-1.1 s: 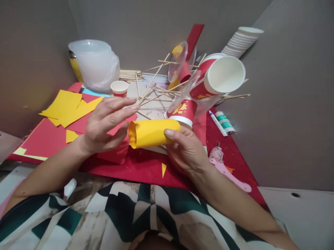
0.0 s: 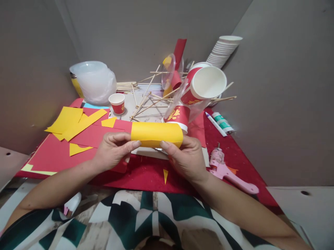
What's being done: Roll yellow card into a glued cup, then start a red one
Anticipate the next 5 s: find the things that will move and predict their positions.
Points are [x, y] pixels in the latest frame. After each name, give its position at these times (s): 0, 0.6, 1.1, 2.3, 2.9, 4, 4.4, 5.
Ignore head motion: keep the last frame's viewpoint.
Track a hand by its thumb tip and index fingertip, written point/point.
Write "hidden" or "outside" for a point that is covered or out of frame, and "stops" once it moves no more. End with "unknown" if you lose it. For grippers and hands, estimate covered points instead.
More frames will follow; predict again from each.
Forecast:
yellow card tube: [157, 134] [155, 134] [154, 134] [156, 133] [157, 135] [139, 114] [142, 116] [150, 125]
left hand: [143, 144]/[137, 148] [144, 149]/[142, 136] [142, 144]/[141, 138] [144, 148]/[144, 142] [140, 141]/[138, 147] [127, 122]/[122, 125] [130, 127]/[127, 127] [136, 137]/[137, 142]
right hand: [160, 144]/[158, 138] [159, 142]/[157, 137] [159, 140]/[155, 137] [160, 136]/[159, 133] [161, 135]/[159, 134] [172, 137]/[170, 130] [176, 133]/[179, 122] [163, 133]/[164, 126]

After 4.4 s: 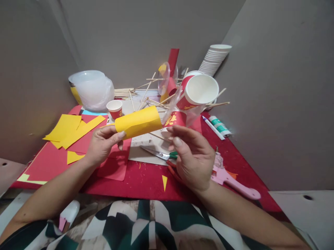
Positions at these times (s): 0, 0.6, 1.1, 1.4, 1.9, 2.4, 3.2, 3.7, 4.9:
yellow card tube: [138, 123] [147, 131] [148, 130] [143, 126] [139, 127] [142, 136] [145, 140] [143, 143] [124, 124]
left hand: [127, 135]/[124, 134] [133, 144]/[134, 149] [133, 142]/[133, 141] [129, 138]/[128, 138] [130, 140]/[129, 142] [135, 150]/[133, 154] [138, 145]/[133, 152] [138, 153]/[135, 160] [111, 120]/[113, 122]
right hand: [172, 139]/[174, 128] [160, 140]/[161, 133] [160, 138]/[160, 139] [164, 135]/[160, 134] [157, 149]/[153, 141] [145, 152]/[143, 149] [146, 150]/[145, 152] [145, 149]/[147, 151] [166, 149]/[163, 143]

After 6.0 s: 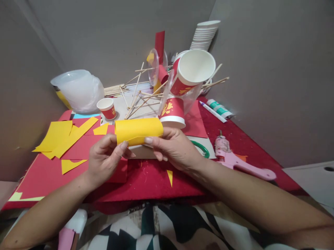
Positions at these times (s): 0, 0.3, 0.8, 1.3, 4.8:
yellow card tube: [139, 131] [139, 131] [139, 132] [140, 133] [152, 164]
left hand: [127, 144]/[126, 147] [129, 142]/[124, 150] [133, 148]/[132, 133] [130, 145]/[129, 136] [135, 163]/[135, 161]
right hand: [144, 140]/[144, 142] [142, 142]/[140, 140] [142, 141]/[142, 142] [142, 139]/[144, 143] [146, 154]/[146, 149]

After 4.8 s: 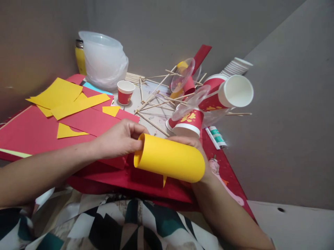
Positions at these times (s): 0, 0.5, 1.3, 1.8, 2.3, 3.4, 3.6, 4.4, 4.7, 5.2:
yellow card tube: [169, 158] [158, 147] [151, 141] [144, 110] [151, 128] [162, 134] [164, 138] [165, 137] [164, 136] [157, 128]
left hand: [155, 151]/[154, 149] [153, 147]/[145, 141] [151, 132]/[145, 134] [145, 114]/[139, 122] [151, 132]/[145, 124] [148, 140]/[151, 120] [148, 133]/[148, 121] [157, 143]/[149, 136] [157, 144]/[148, 137] [156, 142]/[146, 135]
right hand: [165, 147]/[160, 143] [161, 153]/[158, 146] [162, 143]/[156, 144] [189, 131]/[173, 123] [218, 131]/[196, 107] [190, 160]/[181, 106] [180, 172]/[187, 109] [165, 154]/[189, 103] [164, 152]/[188, 103] [155, 151]/[172, 107]

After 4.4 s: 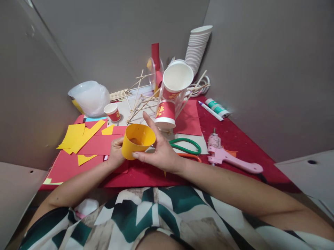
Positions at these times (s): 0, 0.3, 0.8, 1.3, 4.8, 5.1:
yellow card tube: [138, 141] [138, 141] [132, 137] [131, 133] [127, 127] [129, 131]
left hand: [137, 147]/[134, 143] [137, 147]/[134, 144] [137, 147]/[132, 143] [135, 143]/[130, 141] [130, 134]/[130, 134] [132, 139]/[130, 139]
right hand: [132, 156]/[143, 111] [132, 154]/[142, 111] [130, 155]/[136, 117] [129, 153]/[129, 133] [176, 205]/[132, 208] [171, 191]/[136, 193]

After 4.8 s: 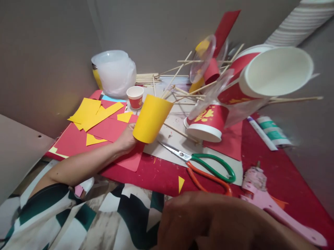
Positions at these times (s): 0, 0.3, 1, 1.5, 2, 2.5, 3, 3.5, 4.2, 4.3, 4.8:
yellow card tube: [152, 119] [155, 125] [158, 136] [159, 140] [164, 147] [161, 145] [166, 147] [170, 147] [181, 138] stops
left hand: [155, 130]/[153, 128] [157, 138]/[152, 135] [150, 137]/[152, 131] [143, 134]/[151, 127] [145, 137]/[152, 134] [146, 138]/[153, 141] [147, 139]/[160, 139] [134, 125]/[137, 125] [153, 146]/[152, 138] [154, 145]/[151, 140] [153, 144]/[150, 144]

